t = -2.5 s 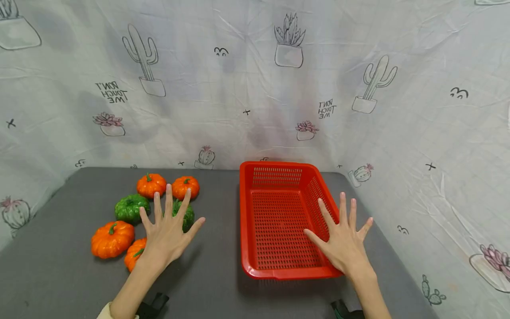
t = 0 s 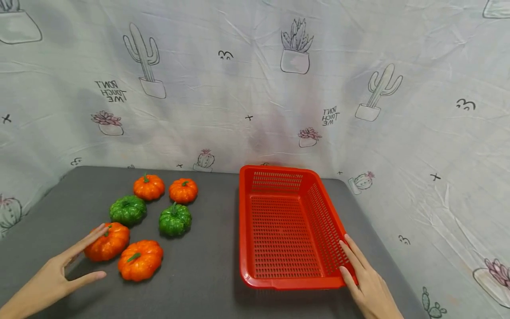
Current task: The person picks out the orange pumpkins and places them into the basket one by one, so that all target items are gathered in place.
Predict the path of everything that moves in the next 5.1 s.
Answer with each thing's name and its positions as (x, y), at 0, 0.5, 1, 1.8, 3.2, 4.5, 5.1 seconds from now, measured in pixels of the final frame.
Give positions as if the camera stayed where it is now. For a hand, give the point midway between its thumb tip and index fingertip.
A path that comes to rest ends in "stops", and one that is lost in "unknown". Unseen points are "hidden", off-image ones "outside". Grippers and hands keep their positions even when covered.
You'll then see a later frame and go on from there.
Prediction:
orange pumpkin: (108, 242) (108, 241) (111, 244) (113, 245) (165, 219) (281, 180) (309, 177)
left hand: (102, 250) (98, 237) (115, 236) (120, 242) (174, 214) (292, 177) (318, 173)

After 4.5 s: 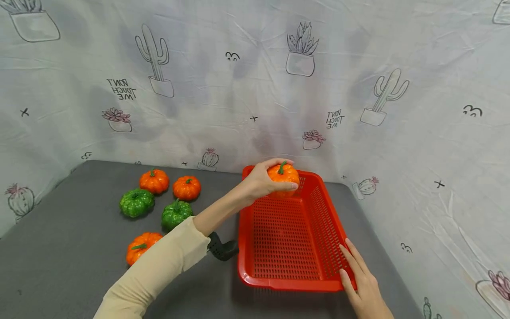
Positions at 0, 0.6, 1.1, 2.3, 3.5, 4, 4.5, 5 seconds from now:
orange pumpkin: (283, 179) (312, 178) (308, 182) (301, 204) (299, 203) stops
left hand: (294, 176) (320, 174) (315, 180) (308, 203) (304, 201) (302, 201) (299, 199) (304, 177)

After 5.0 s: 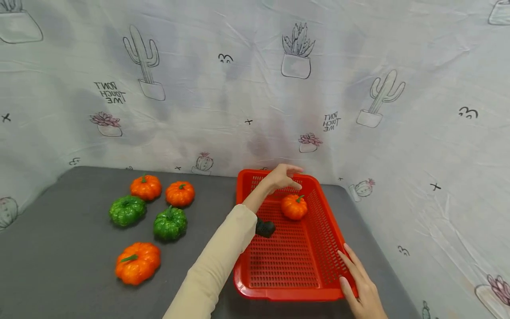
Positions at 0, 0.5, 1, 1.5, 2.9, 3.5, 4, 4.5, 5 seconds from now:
orange pumpkin: (138, 263) (138, 263) (138, 263) (138, 263) (139, 262) (143, 266) (141, 268) (141, 261) (159, 239)
left hand: (301, 181) (290, 199) (210, 237) (142, 244) (139, 259) (149, 266) (147, 265) (148, 254) (167, 233)

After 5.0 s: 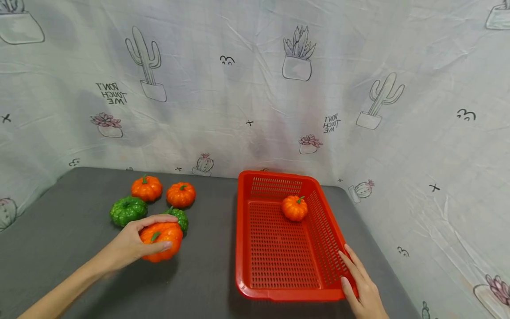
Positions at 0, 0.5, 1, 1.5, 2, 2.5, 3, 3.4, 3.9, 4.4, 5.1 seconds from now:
orange pumpkin: (161, 240) (196, 217) (228, 212) (269, 202) (309, 195) (330, 206) (320, 223) (312, 240) (305, 250) (304, 252) (306, 255)
left hand: (170, 233) (205, 209) (239, 205) (282, 197) (321, 193) (339, 207) (328, 223) (320, 242) (313, 255) (310, 259) (310, 259)

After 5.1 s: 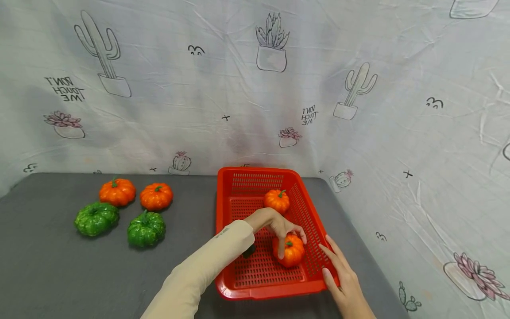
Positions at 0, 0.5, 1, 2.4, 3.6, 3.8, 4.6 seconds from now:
left hand: (293, 254) (292, 252) (292, 249) (272, 216) (172, 207) (165, 199) (165, 189)

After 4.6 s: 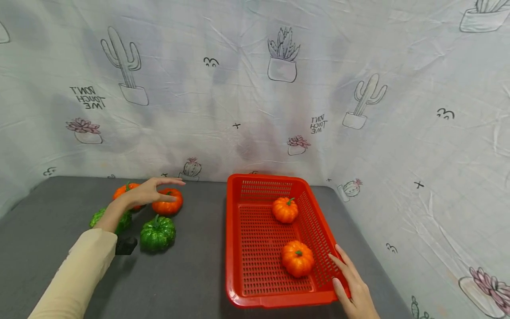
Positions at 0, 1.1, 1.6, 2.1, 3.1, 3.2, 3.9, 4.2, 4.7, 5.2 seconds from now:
orange pumpkin: (167, 202) (191, 216) (191, 216) (195, 218) (199, 193) (199, 191) (236, 193) (255, 197) (258, 202) (255, 209)
left hand: (177, 194) (184, 200) (197, 205) (206, 214) (206, 190) (206, 188) (243, 192) (259, 199) (264, 206) (258, 213)

